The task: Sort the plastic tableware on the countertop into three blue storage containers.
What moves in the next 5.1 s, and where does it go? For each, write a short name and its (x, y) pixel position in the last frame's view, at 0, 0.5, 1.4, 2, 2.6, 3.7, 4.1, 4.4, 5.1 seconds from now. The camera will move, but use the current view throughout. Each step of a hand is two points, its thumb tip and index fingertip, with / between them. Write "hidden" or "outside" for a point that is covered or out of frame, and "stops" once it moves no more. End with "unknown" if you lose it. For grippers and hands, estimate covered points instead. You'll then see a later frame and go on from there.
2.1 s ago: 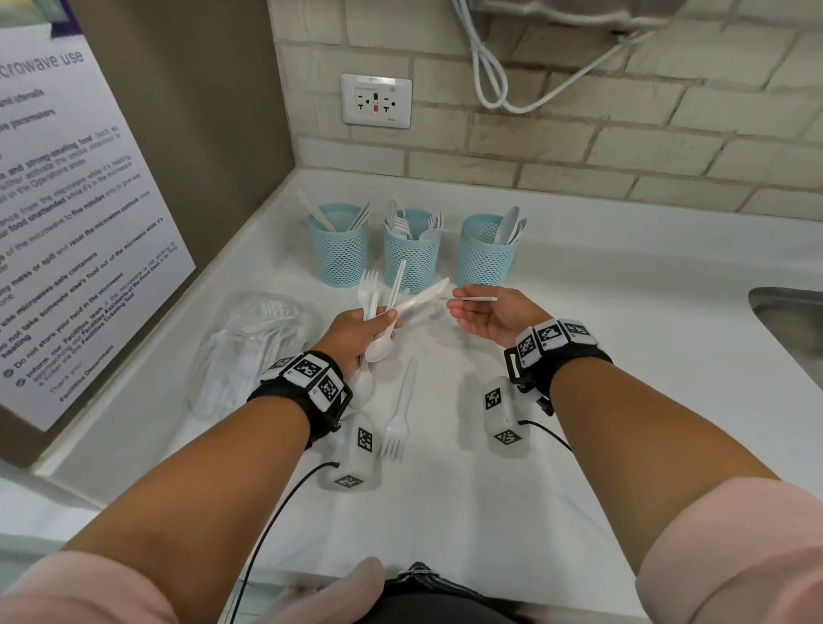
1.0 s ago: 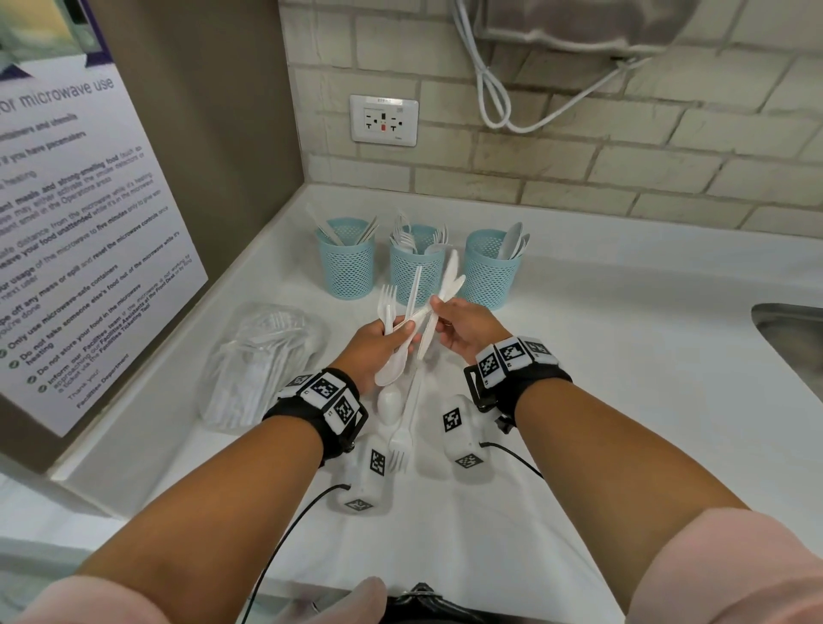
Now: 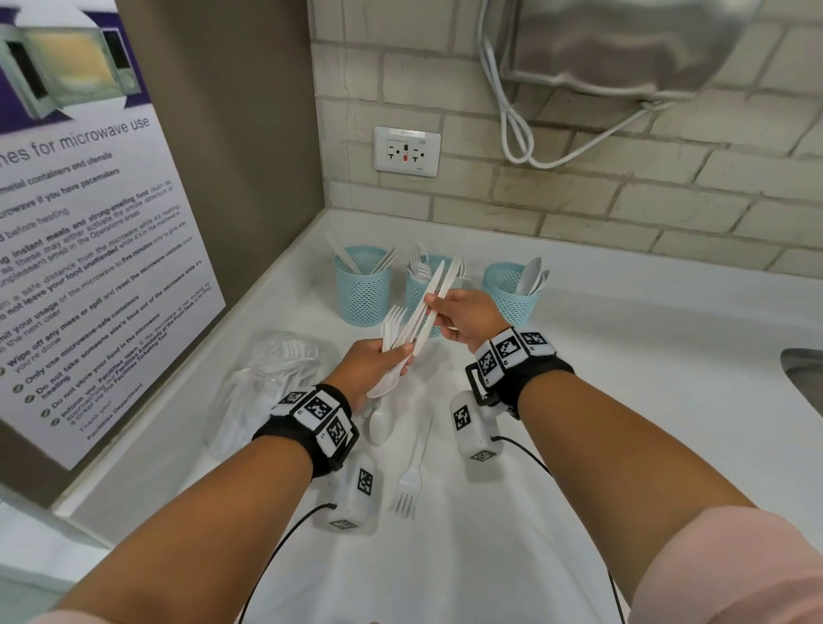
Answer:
white plastic knife: (437, 305) (419, 288) (379, 219) hidden hidden hidden hidden hidden hidden
white plastic knife: (422, 305) (403, 294) (374, 229) hidden hidden hidden hidden hidden hidden
white plastic spoon: (393, 363) (377, 361) (345, 318) (353, 316) (417, 331) (437, 344) (445, 318) (452, 315) (547, 248)
white plastic spoon: (381, 412) (362, 409) (353, 386) (362, 396) (394, 408) (409, 420) (407, 403) (416, 404) (435, 381)
white plastic fork: (390, 335) (371, 332) (321, 309) (326, 310) (378, 329) (416, 334) (409, 319) (413, 318) (424, 307)
left hand: (411, 345)/(414, 352) (395, 338)/(396, 349) (343, 303)/(350, 316) (355, 303)/(364, 309) (406, 322)/(418, 327) (441, 333)/(446, 326) (435, 325)/(442, 320) (440, 313)/(446, 316) (433, 328)/(444, 307)
right hand: (425, 296)/(427, 305) (406, 281)/(409, 284) (362, 228)/(373, 239) (368, 242)/(377, 255) (441, 284)/(437, 290) (455, 297)/(454, 295) (472, 314)/(456, 275) (468, 327)/(458, 294) (534, 247)/(540, 250)

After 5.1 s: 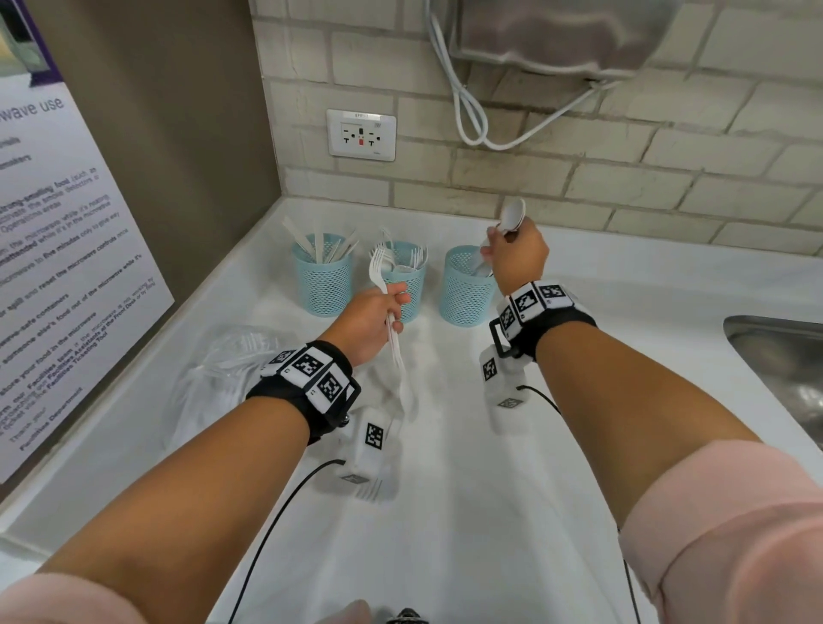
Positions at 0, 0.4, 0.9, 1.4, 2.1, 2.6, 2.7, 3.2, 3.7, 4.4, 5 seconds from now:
clear plastic bag of cutlery: (221, 377) (221, 377) (221, 377) (221, 377) (221, 377) (221, 377) (221, 377) (221, 377) (221, 377) (221, 377) (255, 390)
white plastic spoon: (400, 367) (392, 359) (405, 330) (475, 240) hidden hidden hidden hidden hidden hidden hidden
white plastic fork: (385, 293) (374, 293) (355, 291) (385, 298) (365, 338) (355, 347) (354, 352) (340, 346) (371, 334) (399, 229) hidden
white plastic fork: (385, 457) (385, 457) (385, 457) (385, 457) (385, 457) (380, 460) (381, 442) (388, 338) (375, 341) (399, 229) hidden
left hand: (394, 313)/(405, 292) (392, 293)/(403, 283) (376, 286)/(380, 279) (397, 282)/(413, 283) (370, 311)/(392, 325) (364, 329)/(376, 335) (366, 331)/(375, 336) (340, 321)/(351, 321) (378, 318)/(384, 315) (347, 292)/(356, 299) (261, 363)/(227, 336)
right hand: (491, 228)/(498, 231) (475, 244)/(486, 236) (406, 357)/(415, 358) (506, 215)/(508, 216) (470, 253)/(462, 244) (397, 431)/(384, 411) (397, 429)/(386, 411) (408, 370)/(412, 361) (377, 354)/(386, 362) (425, 181)/(420, 183) (407, 232)/(402, 237)

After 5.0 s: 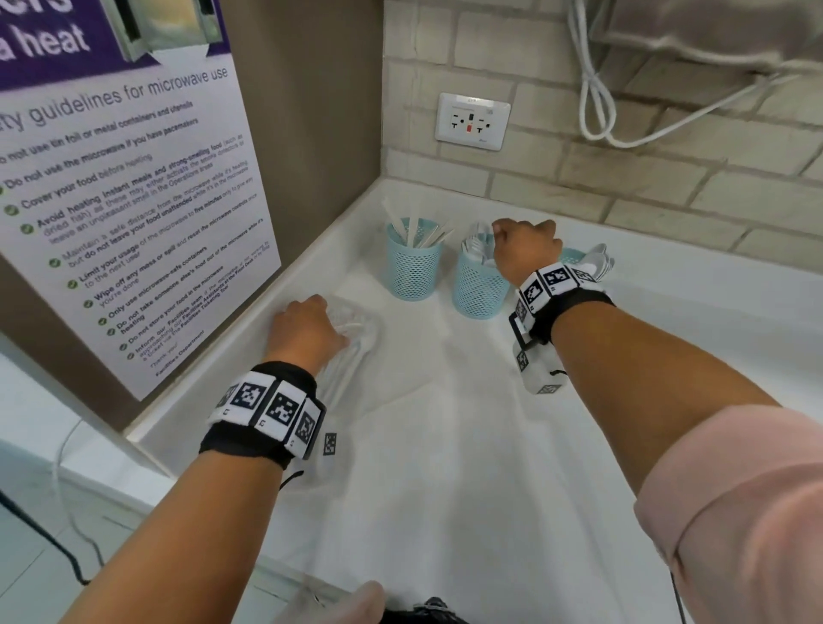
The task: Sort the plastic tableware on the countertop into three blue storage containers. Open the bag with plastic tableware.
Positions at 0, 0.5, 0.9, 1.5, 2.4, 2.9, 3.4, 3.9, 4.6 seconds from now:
clear plastic bag of cutlery: (337, 360) (335, 362) (405, 343) (466, 335) (421, 320) (454, 349) (479, 387) (458, 382) (453, 371)
white plastic knife: (396, 398) (396, 398) (396, 398) (396, 398) (396, 398) (545, 322) (588, 191) (471, 188) hidden
left hand: (346, 335)/(318, 305) (338, 336)/(323, 317) (432, 299)/(425, 287) (480, 275)/(471, 268) (429, 258)/(423, 252) (472, 287)/(467, 283) (502, 342)/(499, 335) (458, 347)/(456, 332) (452, 347)/(452, 331)
right hand: (506, 226)/(498, 231) (515, 208)/(520, 196) (567, 187)/(568, 167) (558, 277)/(545, 283) (454, 397)/(455, 386) (538, 363)/(534, 358) (533, 224)/(534, 214) (459, 191)/(458, 194) (439, 199)/(444, 186)

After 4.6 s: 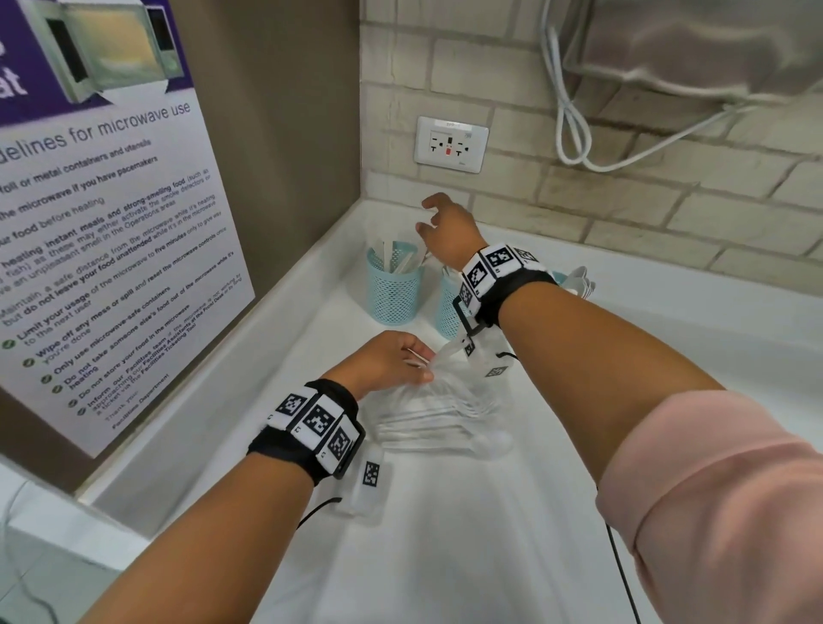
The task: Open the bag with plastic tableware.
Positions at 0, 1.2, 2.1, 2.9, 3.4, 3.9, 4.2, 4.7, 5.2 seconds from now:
clear plastic bag of cutlery: (435, 409) (450, 417) (448, 416) (451, 407) (451, 405) (454, 401) (457, 380) (453, 387) (449, 403)
left hand: (435, 377)/(435, 361) (450, 383)/(446, 364) (443, 375)/(440, 377) (444, 356)/(444, 344) (464, 343)/(458, 335) (457, 341)/(451, 339) (449, 322)/(443, 320) (428, 278)/(438, 262) (458, 354)/(434, 345)
right hand: (419, 225)/(424, 211) (469, 384)/(494, 384) (446, 342)/(454, 343) (480, 365)/(485, 362) (470, 350)/(469, 338) (490, 342)/(494, 343) (511, 311)/(514, 315) (464, 336)/(476, 341) (505, 330)/(504, 332)

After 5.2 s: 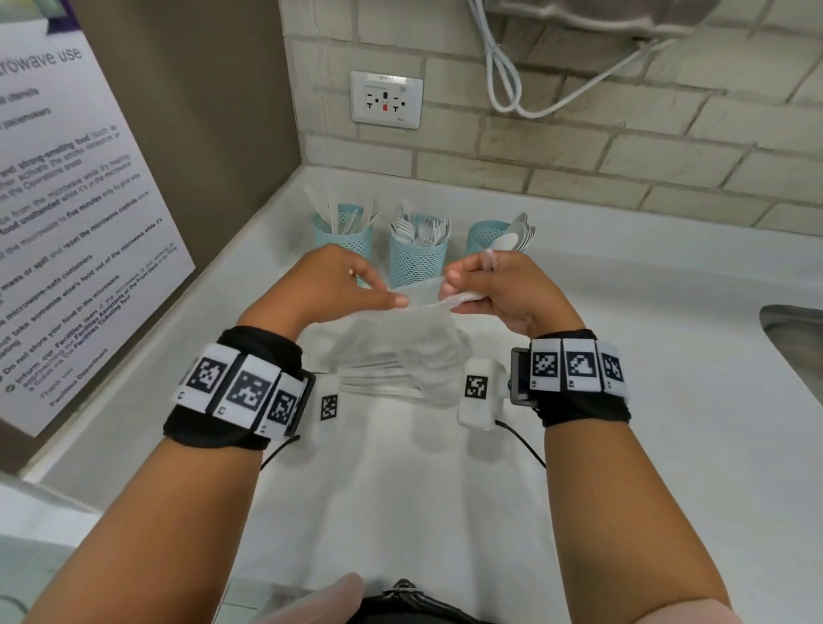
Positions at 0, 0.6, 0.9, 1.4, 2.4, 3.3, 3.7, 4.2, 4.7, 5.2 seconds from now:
left hand: (404, 299)/(382, 295) (335, 283)/(336, 273) (335, 272)/(328, 271) (357, 275)/(357, 294) (331, 272)/(338, 284) (331, 309)/(338, 293) (349, 311)/(338, 312) (322, 293)/(329, 296) (320, 322)/(324, 300) (322, 331)/(329, 315)
right hand: (448, 273)/(447, 275) (457, 268)/(443, 284) (452, 294)/(459, 287) (478, 265)/(464, 272) (479, 283)/(478, 290) (478, 315)/(467, 305) (461, 320)/(470, 311) (470, 307)/(476, 317) (442, 324)/(463, 336) (468, 330)/(465, 324)

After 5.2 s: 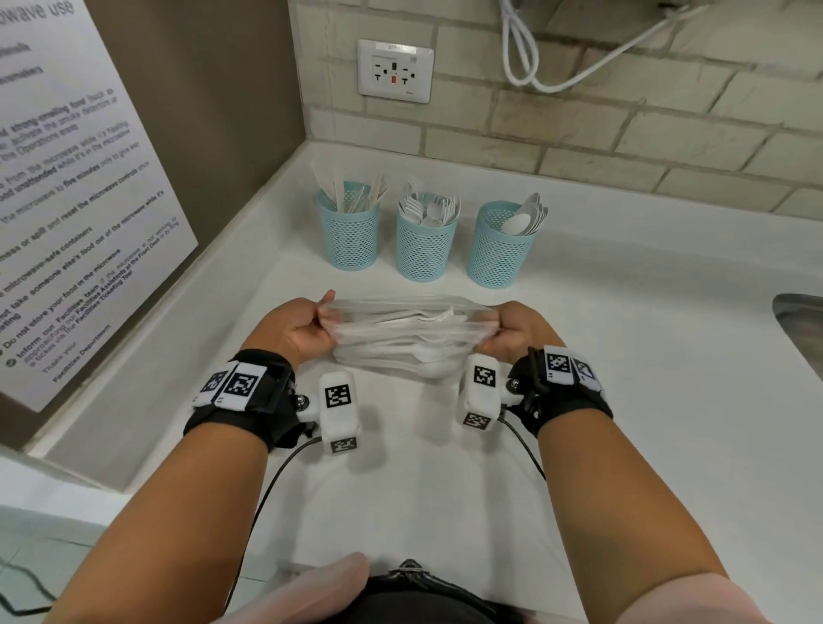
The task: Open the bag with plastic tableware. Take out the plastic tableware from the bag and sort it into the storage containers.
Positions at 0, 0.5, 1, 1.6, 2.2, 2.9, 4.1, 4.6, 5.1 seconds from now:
bunch of white plastic cutlery: hidden hidden hidden hidden hidden (428, 305) (426, 317) (419, 311) (400, 274)
left hand: (327, 312)/(335, 296) (364, 320)/(350, 309) (337, 302)/(339, 305) (337, 318)/(337, 317) (347, 297)/(326, 292) (410, 315)/(409, 309) (419, 333)/(382, 327) (404, 325)/(392, 319) (400, 294)/(386, 297)
right hand: (476, 313)/(473, 307) (462, 313)/(472, 318) (475, 307)/(465, 309) (470, 309)/(476, 311) (458, 300)/(462, 301) (464, 321)/(457, 309) (480, 315)/(464, 306) stops

